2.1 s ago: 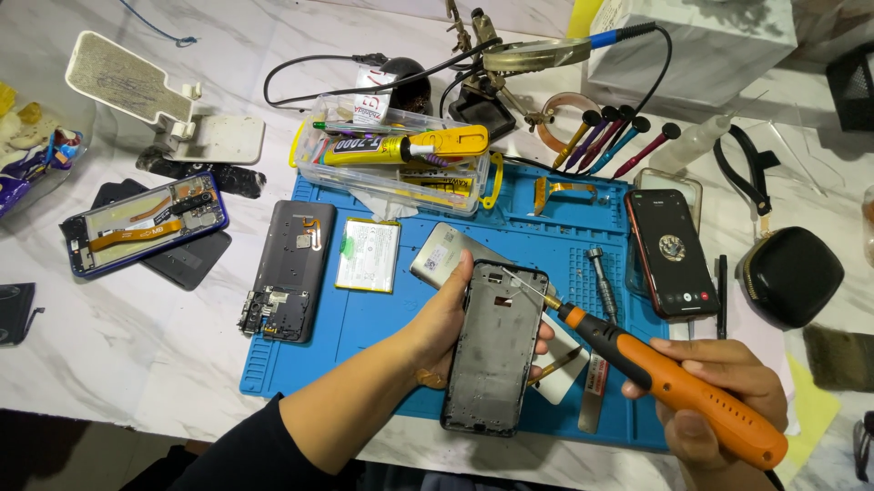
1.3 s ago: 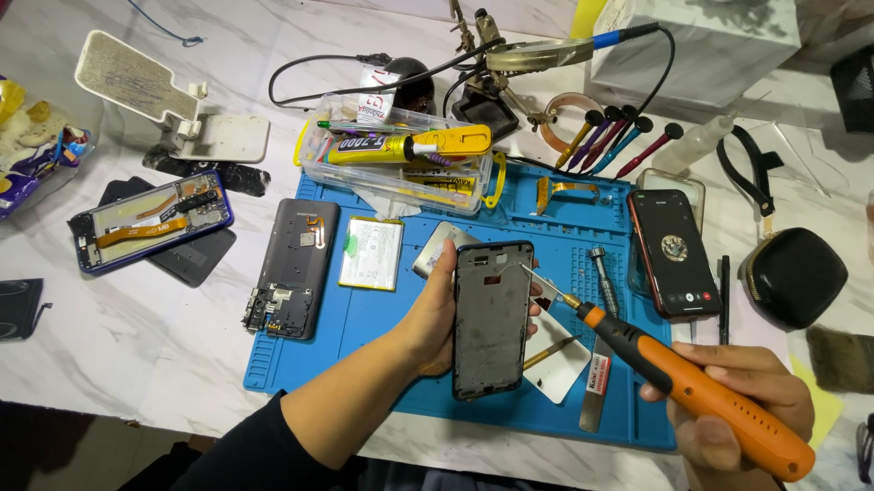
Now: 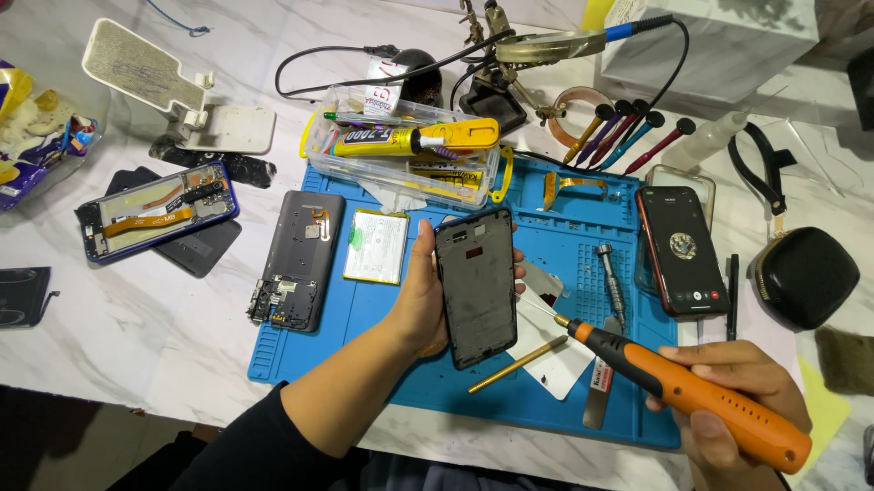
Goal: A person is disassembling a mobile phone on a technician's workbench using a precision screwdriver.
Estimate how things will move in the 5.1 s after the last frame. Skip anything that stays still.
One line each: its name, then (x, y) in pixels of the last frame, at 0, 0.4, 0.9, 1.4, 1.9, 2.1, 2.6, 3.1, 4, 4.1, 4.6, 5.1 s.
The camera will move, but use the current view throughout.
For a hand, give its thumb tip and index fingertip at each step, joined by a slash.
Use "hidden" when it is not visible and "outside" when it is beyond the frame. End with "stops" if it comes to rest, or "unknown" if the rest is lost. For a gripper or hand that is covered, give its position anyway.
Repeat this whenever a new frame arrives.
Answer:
orange and black rotary tool: (694, 393) (690, 392) (687, 395) (688, 395) (682, 398) (682, 399) (688, 396) (679, 401) (685, 407) (664, 415) (637, 419) (637, 416)
left hand: (423, 224)/(514, 233) (422, 222)/(513, 229) (422, 222)/(510, 229) (421, 223)/(512, 230) (420, 221)/(510, 232) (421, 221)/(509, 233) (423, 224)/(512, 232) (419, 221)/(507, 229) (413, 211)/(496, 226) stops
right hand: (701, 401)/(704, 367) (694, 399)/(700, 367) (687, 399)/(694, 369) (689, 404)/(698, 373) (687, 412)/(692, 374) (689, 411)/(691, 376) (688, 402)/(695, 370) (683, 408)/(682, 376) (688, 420)/(700, 387) (664, 430)/(679, 391) (634, 439)/(651, 404) (629, 437)/(651, 401)

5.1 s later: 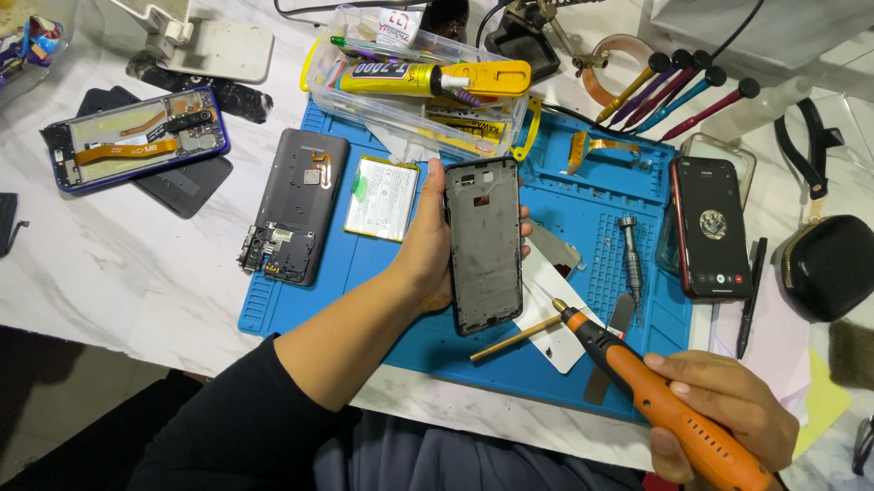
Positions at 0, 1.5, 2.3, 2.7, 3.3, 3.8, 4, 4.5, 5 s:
orange and black rotary tool: (662, 402) (662, 404) (665, 408) (665, 411) (664, 416) (665, 418) (664, 417) (673, 421) (781, 351)
left hand: (431, 160)/(522, 184) (432, 160)/(523, 186) (433, 159)/(524, 186) (431, 160)/(522, 187) (426, 159)/(518, 185) (422, 155)/(515, 176) (421, 155)/(514, 174) (423, 156)/(515, 172) (438, 153)/(538, 202)
right hand: (652, 423)/(679, 388) (651, 421)/(678, 389) (654, 426)/(678, 392) (658, 432)/(678, 395) (654, 435)/(673, 400) (656, 432)/(674, 400) (654, 431)/(673, 400) (661, 439)/(677, 404) (759, 372)/(800, 344)

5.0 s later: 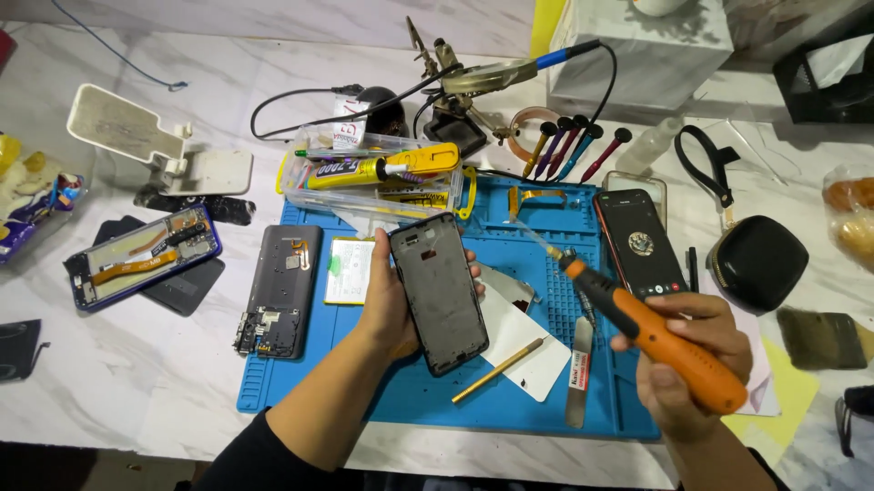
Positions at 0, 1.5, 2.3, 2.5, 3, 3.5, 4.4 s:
black phone mid-frame: (438, 293) (466, 347) (468, 336) (461, 336) (462, 347) (463, 348) (471, 351)
orange and black rotary tool: (657, 337) (519, 321) stops
left hand: (378, 229)/(467, 253) (428, 254)/(524, 298) (420, 254)/(522, 284) (412, 255)/(517, 281) (420, 254)/(517, 290) (422, 254)/(515, 291) (435, 256)/(525, 297)
right hand: (657, 360)/(679, 330) (709, 266)/(739, 238) (689, 275)/(731, 241) (626, 299)/(692, 239) (641, 269)/(697, 222) (670, 235)/(664, 221) outside

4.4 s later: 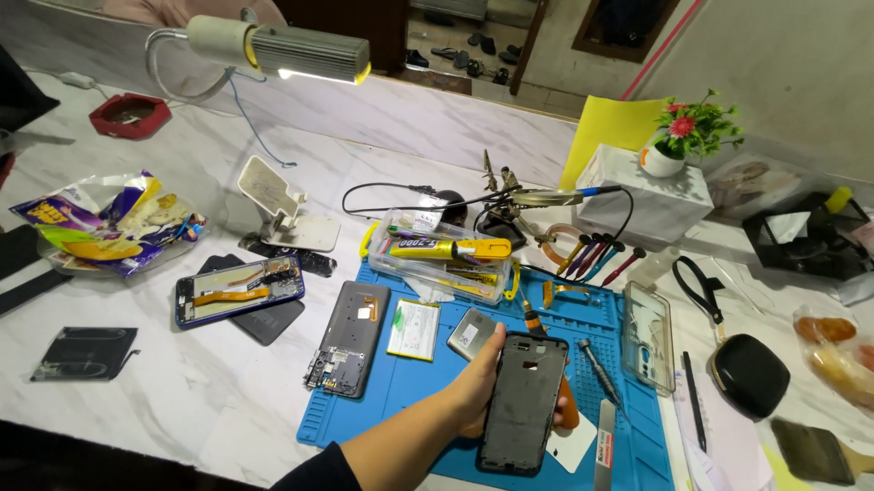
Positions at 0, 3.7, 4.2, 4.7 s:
black phone mid-frame: (523, 404) (518, 380) (506, 371) (512, 375)
left hand: (501, 319)/(569, 364) (477, 313)/(550, 334) (462, 307)/(535, 324) (468, 306)/(542, 328)

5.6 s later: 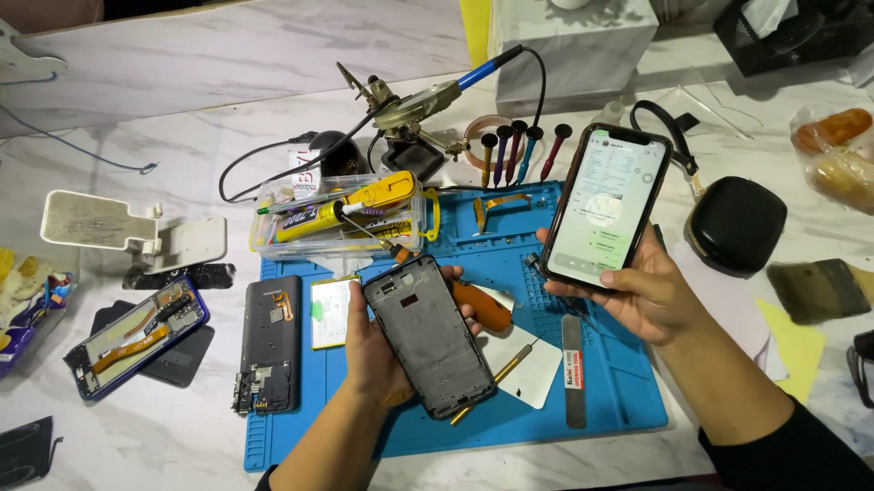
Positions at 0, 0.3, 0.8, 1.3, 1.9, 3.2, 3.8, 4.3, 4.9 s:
smartphone in red case: (606, 207) (614, 205) (622, 227) (647, 241) (648, 242) (608, 235) (579, 241) stops
right hand: (601, 278)/(605, 187) (607, 281)/(617, 179) (683, 204)/(648, 189) (695, 194)/(671, 197) (672, 196)/(690, 196) (640, 223)/(641, 183) (607, 241)/(638, 170) (589, 292)/(583, 210) (579, 298)/(554, 293)

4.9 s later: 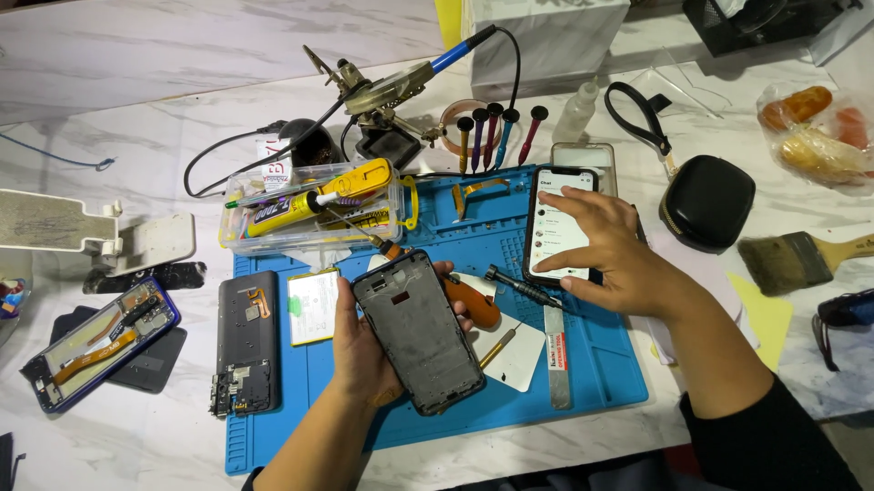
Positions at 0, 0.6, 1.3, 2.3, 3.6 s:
right hand: (563, 284)/(537, 279) (595, 241)/(567, 243) (602, 243)/(565, 252) (569, 302)/(548, 217) (583, 239)/(578, 207)

